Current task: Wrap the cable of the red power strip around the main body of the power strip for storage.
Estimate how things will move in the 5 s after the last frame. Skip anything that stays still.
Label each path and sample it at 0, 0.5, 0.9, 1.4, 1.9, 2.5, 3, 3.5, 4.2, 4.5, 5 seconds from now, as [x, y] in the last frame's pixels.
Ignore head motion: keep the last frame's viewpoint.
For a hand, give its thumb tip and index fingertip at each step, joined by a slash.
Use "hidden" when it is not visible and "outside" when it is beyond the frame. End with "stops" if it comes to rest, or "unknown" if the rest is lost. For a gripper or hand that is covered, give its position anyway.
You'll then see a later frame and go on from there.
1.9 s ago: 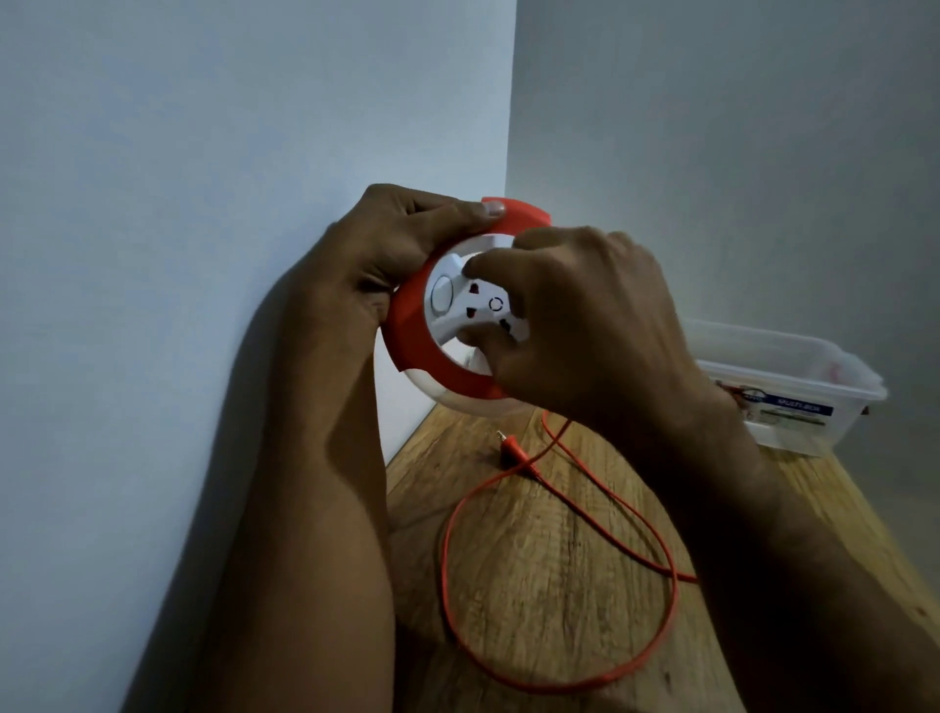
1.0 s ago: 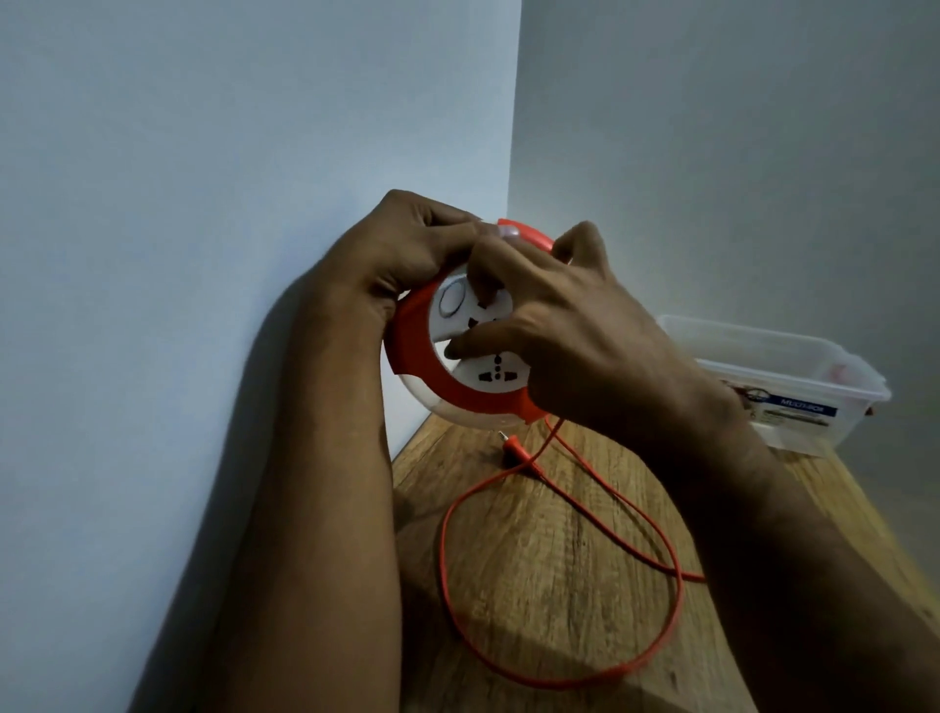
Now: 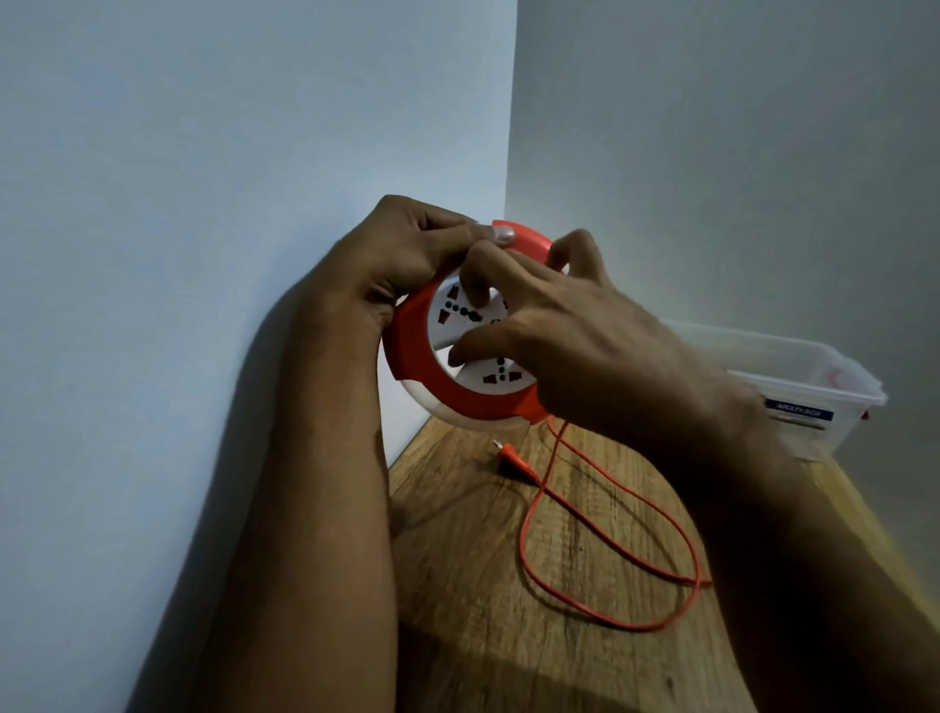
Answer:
left hand: [512, 216]/[502, 248] [516, 219]/[507, 240] [486, 204]/[486, 234] [511, 226]/[502, 249] [515, 218]/[504, 240] [504, 215]/[494, 241] [516, 231]/[507, 250] [489, 211]/[485, 240] [515, 225]/[505, 242] [517, 218]/[504, 240] [506, 228]/[499, 249]
right hand: [513, 400]/[450, 343] [472, 364]/[482, 289] [510, 351]/[465, 313] [503, 414]/[462, 364] [459, 360]/[484, 294] [499, 397]/[438, 347] [495, 373]/[461, 318] [484, 338]/[464, 282] [474, 369]/[468, 294] [469, 339]/[467, 263] [501, 402]/[456, 361]

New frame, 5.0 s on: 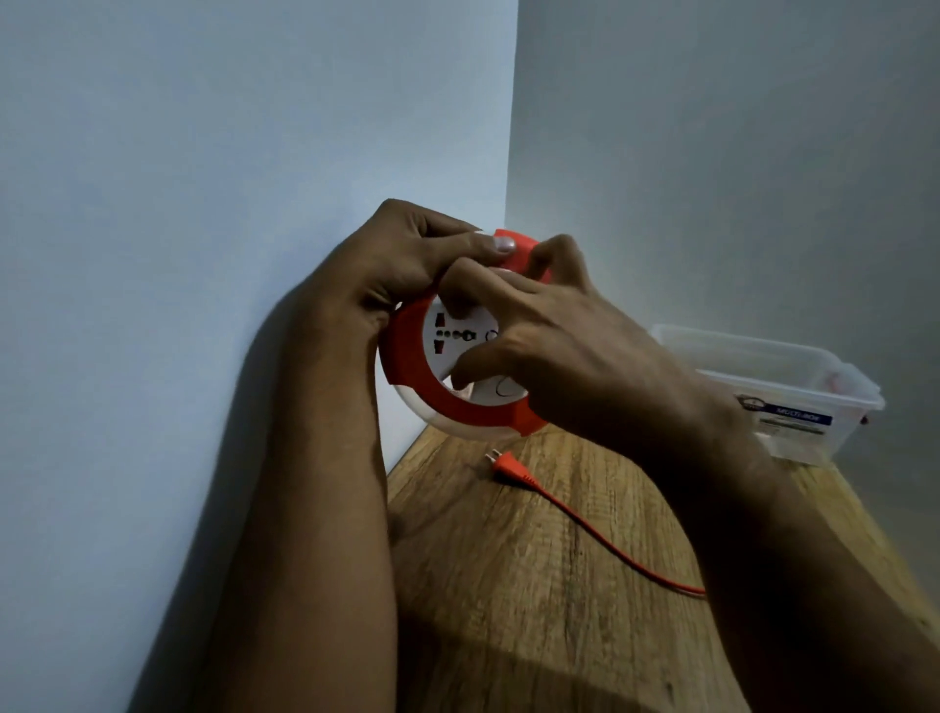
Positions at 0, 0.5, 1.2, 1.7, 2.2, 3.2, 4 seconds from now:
red and white round power strip reel: [486, 334] [489, 326] [484, 329] [494, 326] [486, 325] [504, 326] [492, 330]
left hand: [507, 236]/[500, 256] [506, 220]/[499, 244] [503, 227]/[493, 243] [510, 225]/[502, 243] [498, 217]/[491, 238] [516, 225]/[507, 250] [509, 233]/[503, 253]
right hand: [502, 406]/[457, 366] [489, 365]/[464, 288] [514, 407]/[451, 360] [477, 365]/[473, 291] [517, 397]/[461, 354] [482, 356]/[471, 282] [500, 402]/[454, 337]

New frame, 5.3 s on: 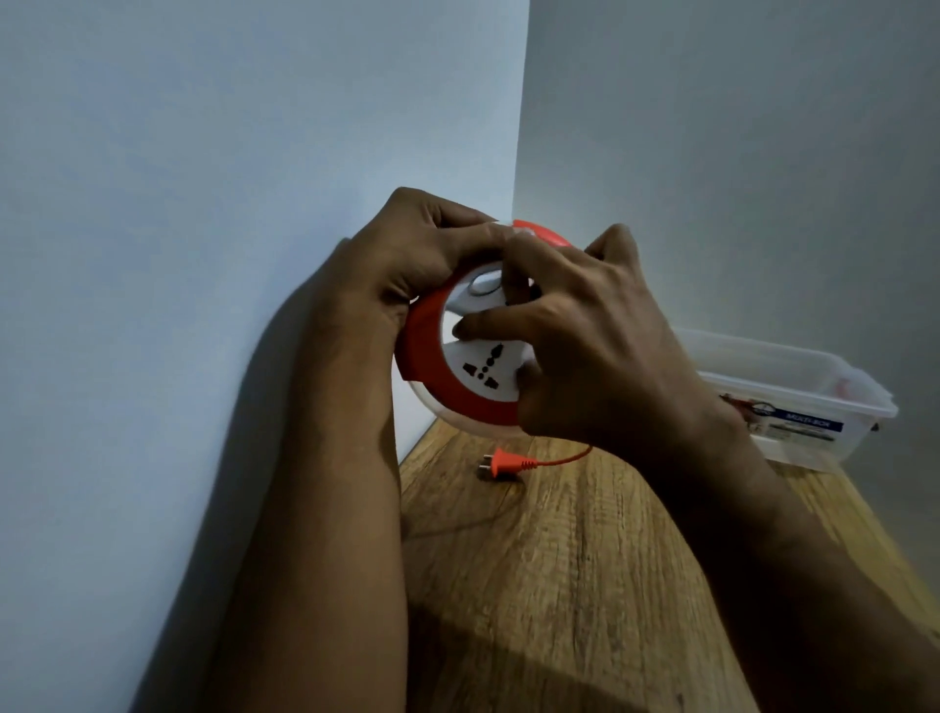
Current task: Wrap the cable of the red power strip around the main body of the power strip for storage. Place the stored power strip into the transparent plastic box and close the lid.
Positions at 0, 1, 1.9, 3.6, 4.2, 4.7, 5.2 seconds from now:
red and white round power strip reel: [505, 328] [516, 315] [500, 319] hidden [518, 308] [509, 381] [484, 463]
left hand: [521, 226]/[518, 244] [527, 208]/[511, 225] [519, 216]/[506, 234] unknown
right hand: [504, 385]/[469, 318] [477, 336]/[504, 275] [500, 388]/[463, 330] unknown

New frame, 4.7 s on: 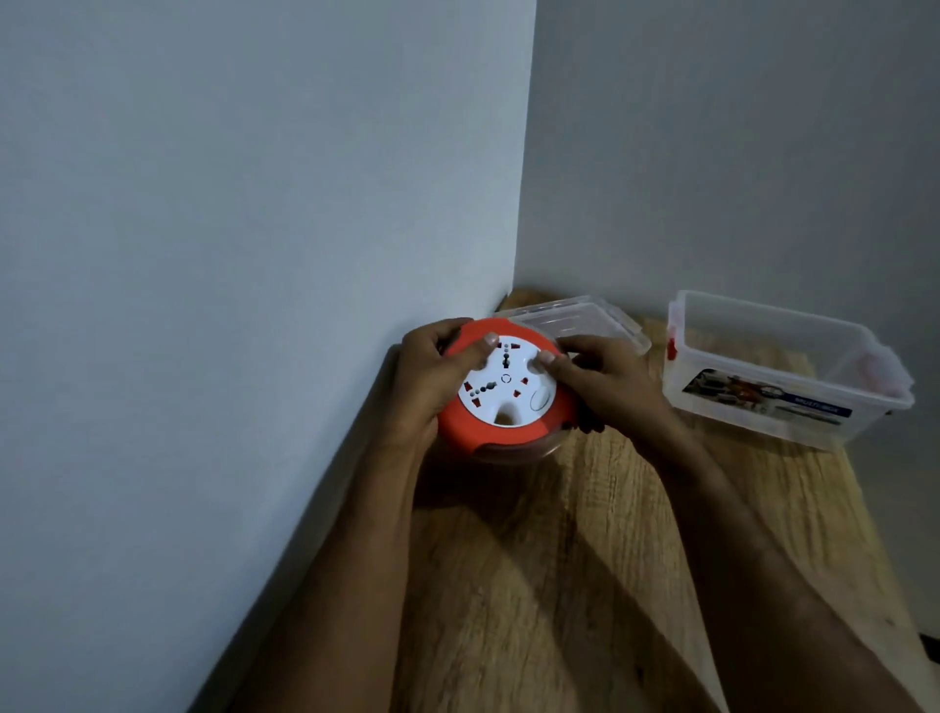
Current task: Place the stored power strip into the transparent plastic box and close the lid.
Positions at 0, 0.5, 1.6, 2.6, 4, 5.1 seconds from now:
red and white round power strip reel: [505, 384] [483, 453] [471, 467] [471, 467] [471, 467] [478, 462]
transparent plastic box: [778, 372] [778, 372] [778, 372] [761, 355] [760, 477] [774, 464]
left hand: [493, 330]/[479, 320] [457, 407]/[446, 389] [595, 324]/[578, 302] [683, 322]/[671, 307] [643, 446]/[610, 422] [416, 443]/[369, 444]
right hand: [544, 349]/[544, 342] [512, 412]/[505, 414] [701, 316]/[721, 295] [873, 359]/[874, 340] [912, 530]/[926, 484] [507, 401]/[521, 394]

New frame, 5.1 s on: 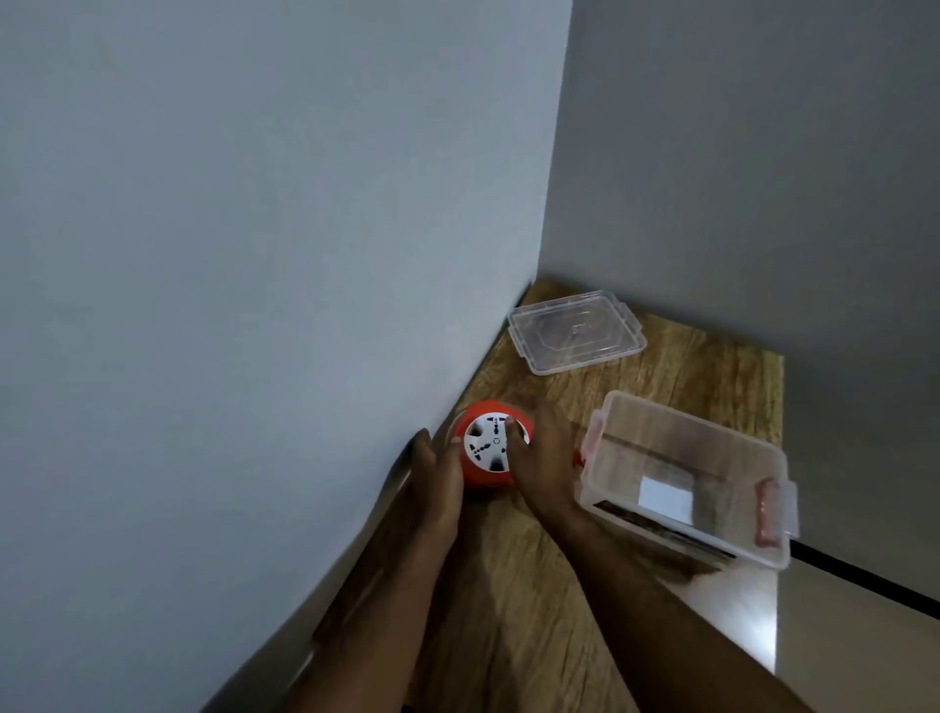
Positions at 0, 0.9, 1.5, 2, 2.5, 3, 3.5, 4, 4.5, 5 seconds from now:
red and white round power strip reel: [495, 442] [482, 425] [595, 388] [679, 461] [665, 466] [620, 448] stops
transparent plastic lid: [576, 331] [576, 331] [576, 331] [576, 331] [576, 331] [576, 331] [576, 331] [571, 329] [573, 333] [593, 311]
left hand: [453, 435]/[421, 428] [455, 433]/[444, 430] [559, 380]/[539, 371] [665, 453]/[634, 436] [675, 466]/[604, 413] [612, 448]/[570, 401] [594, 390]/[588, 380] [536, 325]/[509, 315] [557, 332]/[527, 306] [544, 312]/[538, 286]
right hand: [514, 417]/[526, 408] [486, 405]/[503, 375] [631, 366]/[652, 333] [724, 466]/[737, 434] [690, 467]/[702, 451] [640, 459]/[658, 439] [641, 417]/[649, 431] [625, 299]/[638, 303] [617, 316]/[624, 310] [655, 299]/[659, 287]

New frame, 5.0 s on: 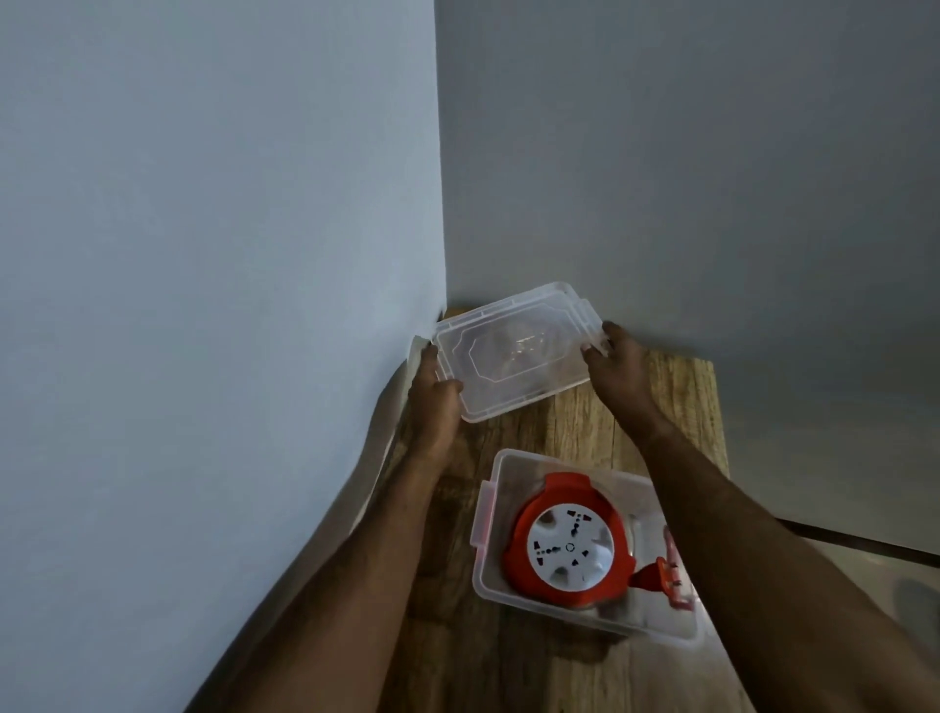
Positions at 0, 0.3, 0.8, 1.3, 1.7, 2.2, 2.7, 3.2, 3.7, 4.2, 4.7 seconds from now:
transparent plastic lid: [519, 351] [539, 364] [591, 450] [611, 541] [593, 538] [584, 535] [585, 536] [585, 533] [588, 536] stops
left hand: [463, 375]/[450, 341] [450, 364]/[456, 355] [470, 454]/[458, 416] [508, 493]/[491, 512] [510, 496]/[486, 495] [502, 497]/[479, 493] [584, 535]/[541, 467] [584, 536]/[542, 467] [551, 509]/[505, 458] [516, 505]/[510, 506] [509, 497]/[494, 483]
right hand: [588, 345]/[590, 327] [646, 382]/[624, 365] [711, 505]/[737, 460] [749, 508]/[733, 514] [701, 512]/[697, 560] [696, 510]/[673, 545] [686, 506]/[686, 538] [663, 522]/[689, 510] [599, 523]/[645, 486] stops

